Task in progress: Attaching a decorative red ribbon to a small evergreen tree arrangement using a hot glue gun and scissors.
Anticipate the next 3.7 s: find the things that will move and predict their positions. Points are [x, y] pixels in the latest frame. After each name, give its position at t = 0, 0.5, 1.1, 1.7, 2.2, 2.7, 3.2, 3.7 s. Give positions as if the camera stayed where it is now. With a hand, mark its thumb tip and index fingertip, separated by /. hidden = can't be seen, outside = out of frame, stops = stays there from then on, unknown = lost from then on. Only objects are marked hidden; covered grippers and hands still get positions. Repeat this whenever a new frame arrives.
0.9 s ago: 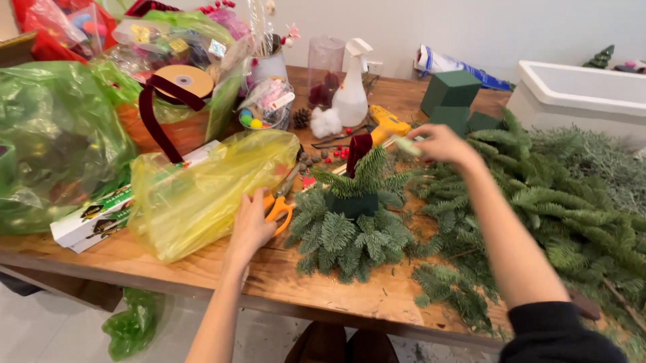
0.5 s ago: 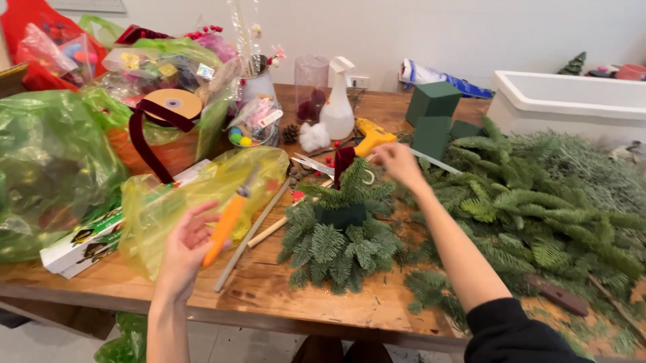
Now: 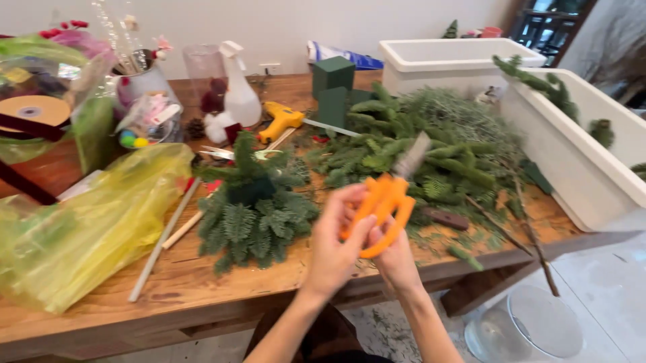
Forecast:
orange-handled scissors: [392, 200] [465, 258] [487, 253] [473, 253] [448, 230] [436, 224] [423, 218] [431, 212]
long fir branch: [419, 149] [425, 156] [435, 95] [405, 179] [397, 178] [391, 179] [390, 179] [388, 186]
left hand: [372, 217]/[366, 190] [432, 137]/[450, 131] [455, 81]/[453, 85] [425, 151]/[422, 154] [397, 212]/[380, 203] [378, 187]/[374, 186] [374, 188]/[374, 187] [376, 215]/[381, 199]
right hand: [371, 228]/[361, 203] [430, 259]/[431, 248] [460, 247]/[451, 262] [474, 239]/[438, 245] [436, 226]/[432, 242] [442, 198]/[419, 241] [422, 195]/[413, 237] [408, 224]/[418, 220]

